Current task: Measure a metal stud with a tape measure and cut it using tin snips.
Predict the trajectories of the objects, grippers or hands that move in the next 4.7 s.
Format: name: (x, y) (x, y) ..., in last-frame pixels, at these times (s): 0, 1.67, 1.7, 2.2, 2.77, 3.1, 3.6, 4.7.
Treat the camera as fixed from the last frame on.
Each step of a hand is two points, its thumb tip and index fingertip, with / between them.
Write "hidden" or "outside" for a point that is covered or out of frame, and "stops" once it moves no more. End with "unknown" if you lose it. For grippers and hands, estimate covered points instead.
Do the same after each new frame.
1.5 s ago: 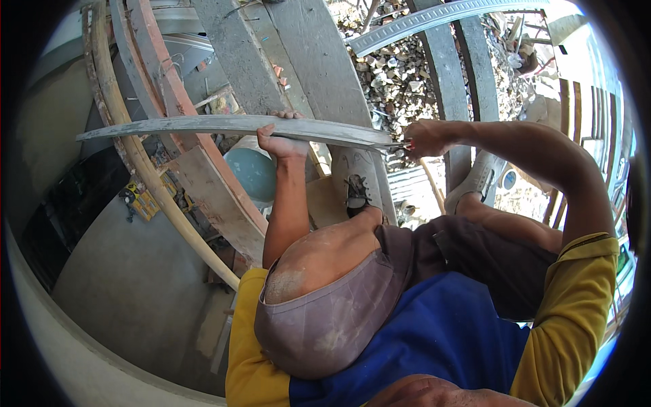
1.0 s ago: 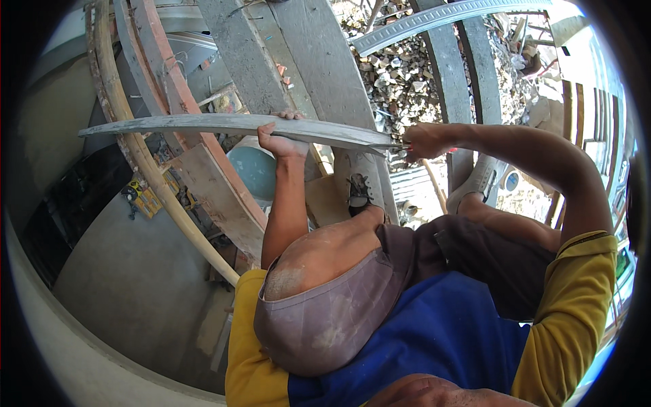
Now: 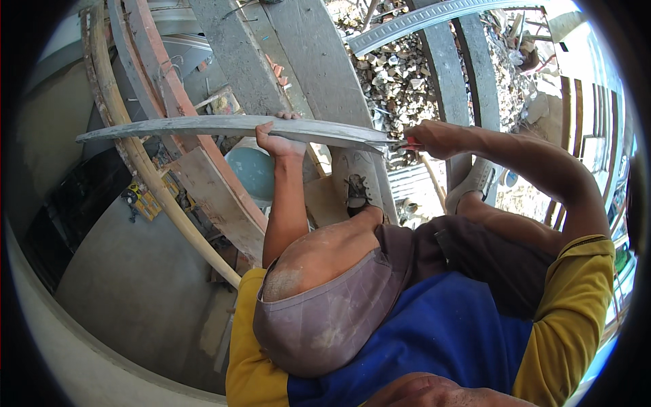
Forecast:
short galvanized metal stud: (247, 125) (245, 123) (245, 123) (241, 123) (242, 121) (236, 118) (165, 140) (153, 142)
red-handled tin snips: (403, 143) (425, 116) (422, 117) (400, 138) (414, 112) (400, 101) (338, 52) (311, 73)
left hand: (268, 124)/(278, 115) (272, 113)/(277, 114) (271, 113)/(277, 115) (262, 117)/(271, 112) (248, 117)/(265, 107) (207, 136)/(235, 99) (136, 142)/(150, 131) (140, 137)/(151, 124)
right hand: (419, 146)/(417, 143) (436, 116)/(433, 104) (433, 114)/(429, 100) (411, 157)/(417, 157) (422, 122)/(420, 106) (405, 114)/(402, 93) (338, 78)/(330, 45) (331, 73)/(301, 41)

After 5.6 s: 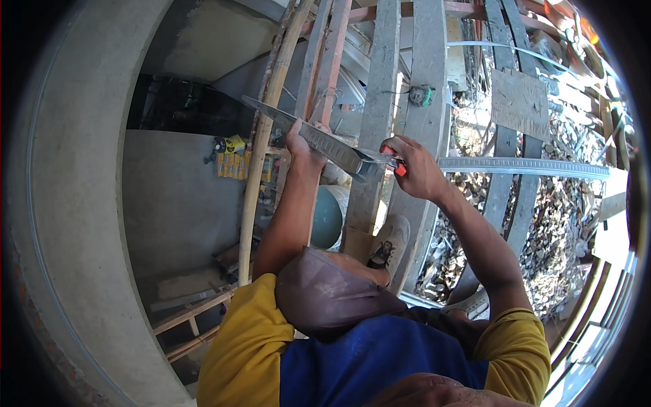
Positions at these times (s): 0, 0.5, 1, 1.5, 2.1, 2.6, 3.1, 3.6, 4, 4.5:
short galvanized metal stud: (304, 130) (309, 130) (307, 133) (307, 137) (304, 127) (310, 127) (317, 124) (320, 126) (323, 122) (326, 123)
red-handled tin snips: (391, 162) (394, 162) (390, 166) (389, 178) (390, 181) (381, 176) (391, 159) (398, 161) (400, 152) (404, 152)
left hand: (297, 120)/(313, 122) (300, 116)/(319, 117) (300, 122)/(319, 113) (302, 119)/(314, 124) (293, 112)/(310, 107) (298, 110)/(316, 113) (312, 112)/(329, 101) (311, 117)/(329, 106) (312, 113)/(330, 98) (318, 113)/(333, 101)
right hand: (401, 166)/(389, 151) (409, 171)/(396, 159) (400, 178)/(391, 170) (399, 197)/(378, 192) (403, 205)/(381, 192) (388, 191)/(384, 179) (394, 175)/(398, 156) (401, 170)/(411, 156) (409, 161)/(410, 149) (409, 161)/(411, 150)

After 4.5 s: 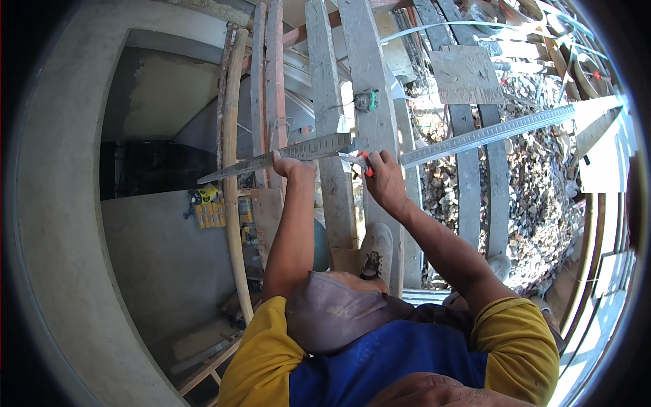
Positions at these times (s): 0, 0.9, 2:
short galvanized metal stud: (282, 155) (287, 158) (321, 153)
red-handled tin snips: (362, 162) (366, 192) (401, 227)
left hand: (272, 148)/(284, 131) (291, 144)/(298, 142) (325, 137)/(335, 136)
right hand: (370, 169)/(368, 158) (379, 205)/(360, 197) (396, 235)/(402, 222)

